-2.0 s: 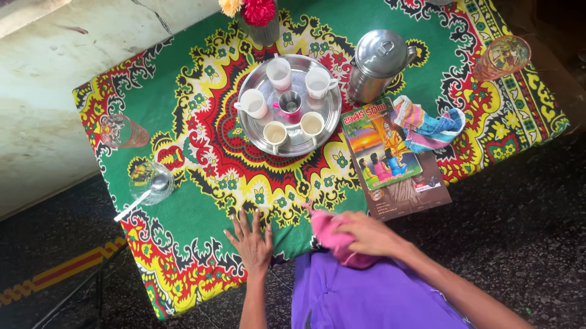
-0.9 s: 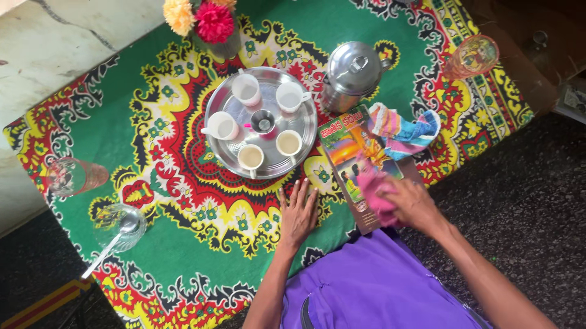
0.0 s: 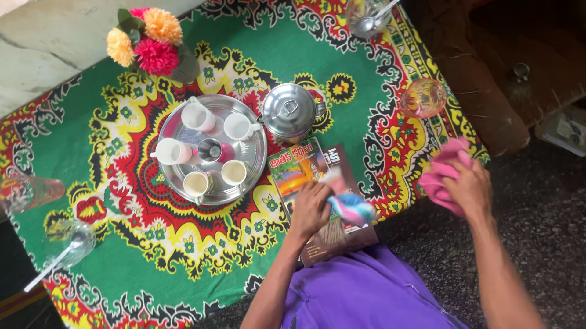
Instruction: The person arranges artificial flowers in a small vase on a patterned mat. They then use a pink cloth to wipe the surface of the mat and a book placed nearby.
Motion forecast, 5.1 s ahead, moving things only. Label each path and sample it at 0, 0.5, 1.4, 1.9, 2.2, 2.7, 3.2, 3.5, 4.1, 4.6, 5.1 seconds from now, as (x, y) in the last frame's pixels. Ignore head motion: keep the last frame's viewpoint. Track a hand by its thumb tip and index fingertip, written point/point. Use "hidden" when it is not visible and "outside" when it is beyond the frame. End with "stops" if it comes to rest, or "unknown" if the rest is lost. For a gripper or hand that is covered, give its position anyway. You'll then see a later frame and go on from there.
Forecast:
pink cloth: (446, 176) (345, 160) (496, 172) (375, 201) (384, 197) (392, 199) (415, 164) (399, 171) (294, 242) (258, 260) (288, 223)
blue and pink striped cloth: (351, 206) (351, 221) (403, 161) stops
colourful illustrated book: (300, 175) (300, 175) (300, 175) (315, 186) (314, 187) (339, 180) (371, 148) (373, 160) stops
brown magazine with white back cover: (330, 219) (330, 219) (330, 219) (330, 219) (330, 219) (330, 219) (336, 203) (330, 209) (316, 232) (313, 234) (300, 225)
left hand: (328, 205)/(329, 196) (339, 202)/(337, 179) (356, 171)/(349, 154) (304, 198)/(283, 193) (293, 197)/(286, 198) (326, 205)/(320, 197) (317, 210)/(295, 208) (305, 217)/(294, 208) (284, 249)/(284, 229) (275, 253)/(275, 237) (253, 250)/(249, 228)
right hand: (444, 177)/(443, 160) (358, 173)/(348, 159) (495, 176)/(494, 155) (384, 209)/(370, 192) (388, 194)/(374, 178) (388, 190)/(379, 184) (417, 162)/(419, 152) (394, 177)/(417, 152) (304, 247)/(295, 235) (262, 271)/(251, 262) (297, 231)/(288, 215)

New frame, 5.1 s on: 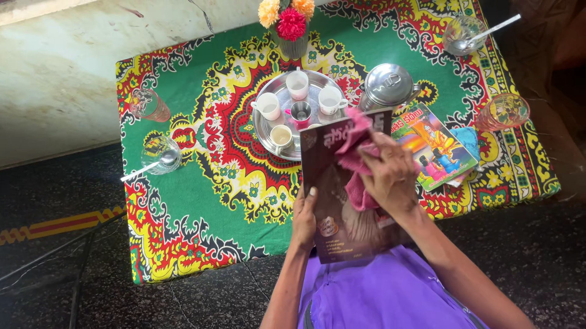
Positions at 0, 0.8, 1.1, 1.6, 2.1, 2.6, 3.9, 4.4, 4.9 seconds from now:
pink cloth: (358, 160) (345, 187) (332, 193) (328, 176) (430, 196) (397, 195) (344, 146) (315, 187) (351, 145)
brown magazine with white back cover: (353, 186) (305, 151) (327, 169) (349, 182) (343, 183) (366, 130) (343, 190) (355, 170) (344, 177)
left hand: (312, 190)/(308, 178) (282, 178)/(310, 173) (298, 181)/(330, 170) (324, 191)/(344, 177) (295, 186)/(323, 174) (325, 166)/(324, 139) (340, 172)/(351, 158) (330, 170)/(340, 156) (329, 168)/(337, 152)
right hand: (362, 170)/(361, 151) (351, 202)/(352, 185) (338, 205)/(337, 190) (336, 189)/(327, 166) (395, 185)/(380, 171) (389, 188)/(393, 167) (338, 157)/(335, 127) (305, 205)/(293, 184) (339, 158)/(340, 132)

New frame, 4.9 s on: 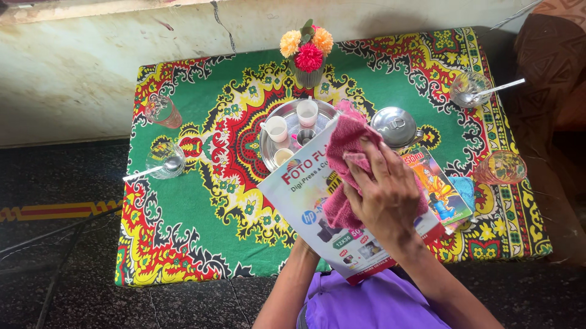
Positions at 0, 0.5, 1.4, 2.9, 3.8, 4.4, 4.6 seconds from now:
pink cloth: (357, 169) (324, 224) (324, 234) (333, 224) (409, 271) (331, 231) (338, 228)
brown magazine with white back cover: (348, 198) (334, 179) (317, 196) (300, 194) (340, 247) (334, 235) (334, 235)
left hand: (331, 188)/(340, 174) (318, 194)/(327, 179) (325, 205)/(331, 190) (336, 199)/(334, 180) (311, 249)/(311, 241) (308, 242)/(307, 215) (311, 242)/(306, 215)
right hand: (343, 180)/(348, 155) (314, 251)/(318, 240) (320, 265)/(321, 253) (334, 250)/(324, 231) (405, 252)/(427, 232) (322, 263)/(315, 236) (314, 261)/(309, 236)

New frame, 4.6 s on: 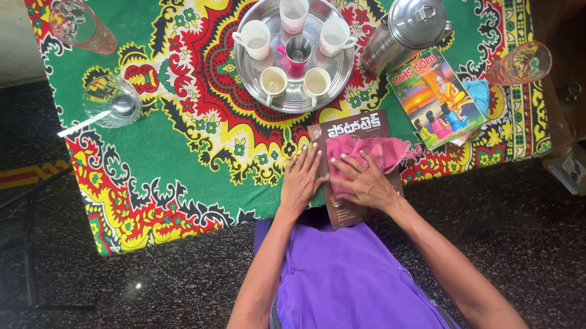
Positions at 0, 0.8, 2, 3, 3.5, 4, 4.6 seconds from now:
pink cloth: (359, 161) (360, 173) (354, 177) (344, 172) (350, 181) (347, 178) (354, 178)
left hand: (327, 178)/(319, 151) (328, 179)/(322, 155) (319, 177)/(326, 177) (308, 167)/(307, 137) (322, 180)/(306, 137) (306, 171)/(306, 137) (315, 175)/(309, 136)
right hand: (336, 198)/(328, 174) (353, 180)/(355, 154) (372, 143)/(382, 129) (328, 151)/(321, 128) (335, 170)/(320, 154) (313, 156)/(310, 134) (328, 159)/(326, 140)

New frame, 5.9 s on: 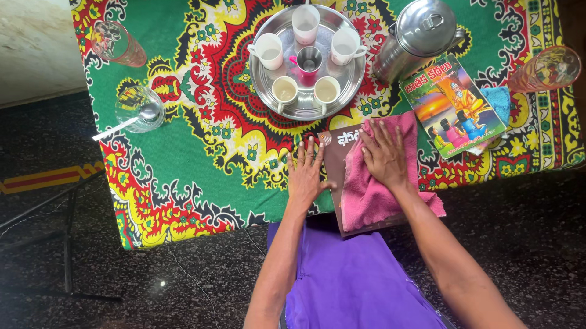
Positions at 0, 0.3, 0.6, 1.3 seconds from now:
pink cloth: (381, 177) (365, 201) (370, 207) (376, 220)
left hand: (334, 188)/(320, 144) (332, 160)/(323, 141) (343, 163)/(321, 138) (344, 175)/(319, 142)
right hand: (364, 150)/(362, 131) (337, 180)/(334, 163) (351, 194)/(348, 177) (354, 211)/(353, 191)

